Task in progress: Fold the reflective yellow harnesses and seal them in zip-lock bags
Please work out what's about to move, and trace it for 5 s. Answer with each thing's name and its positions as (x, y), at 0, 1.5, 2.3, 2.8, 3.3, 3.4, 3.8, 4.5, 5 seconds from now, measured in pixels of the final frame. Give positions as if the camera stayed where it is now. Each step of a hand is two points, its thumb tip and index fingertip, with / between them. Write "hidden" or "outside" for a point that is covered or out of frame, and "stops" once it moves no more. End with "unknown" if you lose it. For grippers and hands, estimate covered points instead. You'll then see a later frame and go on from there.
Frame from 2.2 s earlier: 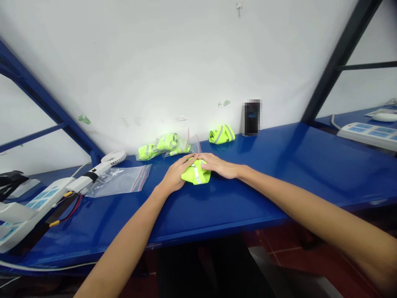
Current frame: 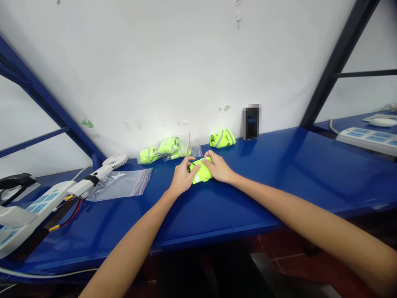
reflective yellow harness: (200, 171) (202, 169) (212, 157) (210, 157) (210, 159) (210, 160) (211, 161) (208, 164) (203, 166)
clear zip-lock bag: (122, 184) (122, 184) (118, 185) (182, 172) (179, 167) (179, 168) (181, 166) (188, 168) (185, 171)
left hand: (199, 166)/(197, 162) (195, 162)/(193, 148) (141, 179)/(134, 186) (200, 168)/(199, 175) (200, 160)/(200, 165) (198, 160)/(198, 165) (198, 160)/(200, 164) (212, 173)/(207, 148) (211, 174)/(205, 149)
right hand: (203, 159)/(205, 160) (199, 160)/(205, 158) (211, 153)/(216, 148) (212, 148)/(215, 148) (210, 151)/(218, 149) (209, 153)/(217, 150) (208, 154)/(214, 150) (207, 153)/(211, 154) (205, 156)/(207, 151)

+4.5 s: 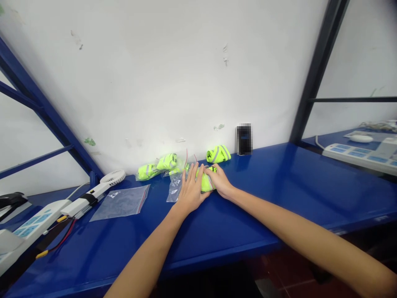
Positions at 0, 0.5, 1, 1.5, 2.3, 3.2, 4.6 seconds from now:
reflective yellow harness: (205, 180) (201, 183) (187, 186) (185, 187) (189, 202) (198, 213) (199, 214)
clear zip-lock bag: (185, 186) (183, 189) (188, 189) (190, 188) (189, 199) (198, 211) (198, 213)
left hand: (209, 190)/(204, 165) (208, 190)/(203, 166) (211, 197)/(213, 174) (202, 183)/(210, 173) (192, 175)/(191, 176) (198, 180)/(195, 183) (201, 183)/(201, 184)
right hand: (204, 169)/(209, 170) (202, 173)/(205, 167) (201, 184)/(201, 177) unknown

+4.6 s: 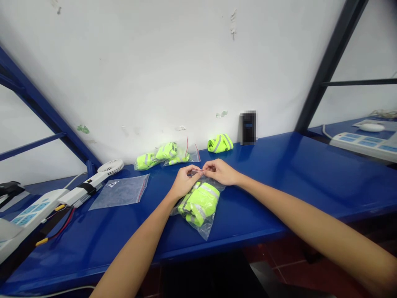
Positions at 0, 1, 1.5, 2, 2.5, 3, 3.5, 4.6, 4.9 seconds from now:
reflective yellow harness: (200, 204) (198, 199) (198, 197) (170, 173) (160, 151) (152, 149) stops
clear zip-lock bag: (199, 203) (197, 196) (197, 195) (172, 169) (163, 148) (156, 147) stops
reflective yellow harness: (220, 144) (220, 144) (220, 144) (220, 144) (220, 144) (220, 144) (211, 153) (210, 173) (211, 176)
left hand: (203, 173)/(202, 173) (191, 170)/(189, 173) (190, 169)/(189, 171) unknown
right hand: (203, 173)/(204, 176) (213, 172)/(214, 175) (212, 170)/(218, 173) (179, 145)/(181, 148) (182, 132)/(182, 134) (193, 139)/(193, 140) (213, 149)/(211, 148) (222, 163)/(212, 159) (220, 178)/(206, 164)

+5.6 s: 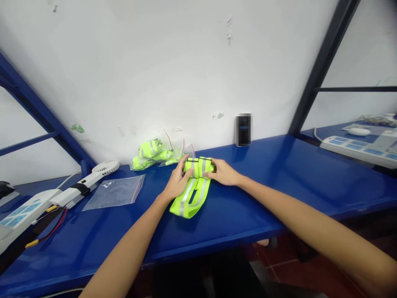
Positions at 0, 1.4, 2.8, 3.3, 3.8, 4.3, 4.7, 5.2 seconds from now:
reflective yellow harness: (195, 184) (205, 207) (205, 212) (201, 214) stops
left hand: (193, 169)/(190, 155) (180, 161)/(190, 161) (193, 169)/(197, 165) (188, 166)/(185, 163) (188, 169)/(186, 165) (187, 170)/(184, 165) (189, 168)/(187, 163) (193, 170)/(191, 165)
right hand: (206, 175)/(202, 167) (206, 160)/(204, 160) (201, 168)/(199, 161) (190, 166)/(187, 157) (193, 166)/(191, 158) (195, 166)/(192, 157) stops

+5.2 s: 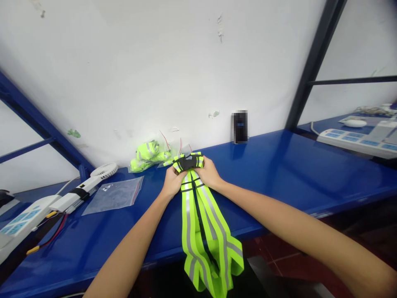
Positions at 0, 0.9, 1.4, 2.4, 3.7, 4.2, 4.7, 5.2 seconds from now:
left hand: (190, 170)/(188, 165) (191, 170)/(189, 165) (186, 169)/(183, 163) (182, 170)/(182, 159) (191, 167)/(181, 156) (190, 166)/(181, 156) (193, 168)/(182, 157) (194, 169)/(184, 158)

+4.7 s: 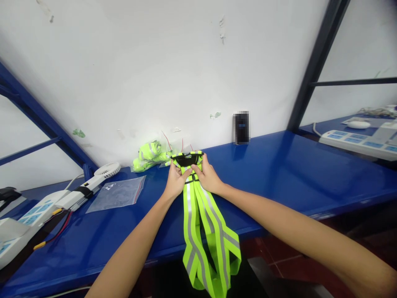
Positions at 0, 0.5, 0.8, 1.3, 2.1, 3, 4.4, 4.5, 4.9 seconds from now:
left hand: (194, 168)/(183, 157) (195, 169)/(186, 158) (191, 169)/(182, 158) (191, 169)/(182, 159) (189, 170)/(181, 156) (182, 167)/(186, 160) (189, 167)/(186, 160) stops
right hand: (194, 166)/(195, 156) (195, 166)/(194, 158) (193, 169)/(191, 152) (192, 166)/(189, 157) (191, 165)/(191, 164) (190, 168)/(191, 161) (192, 166)/(194, 146) (193, 166)/(194, 149) (196, 164)/(194, 150)

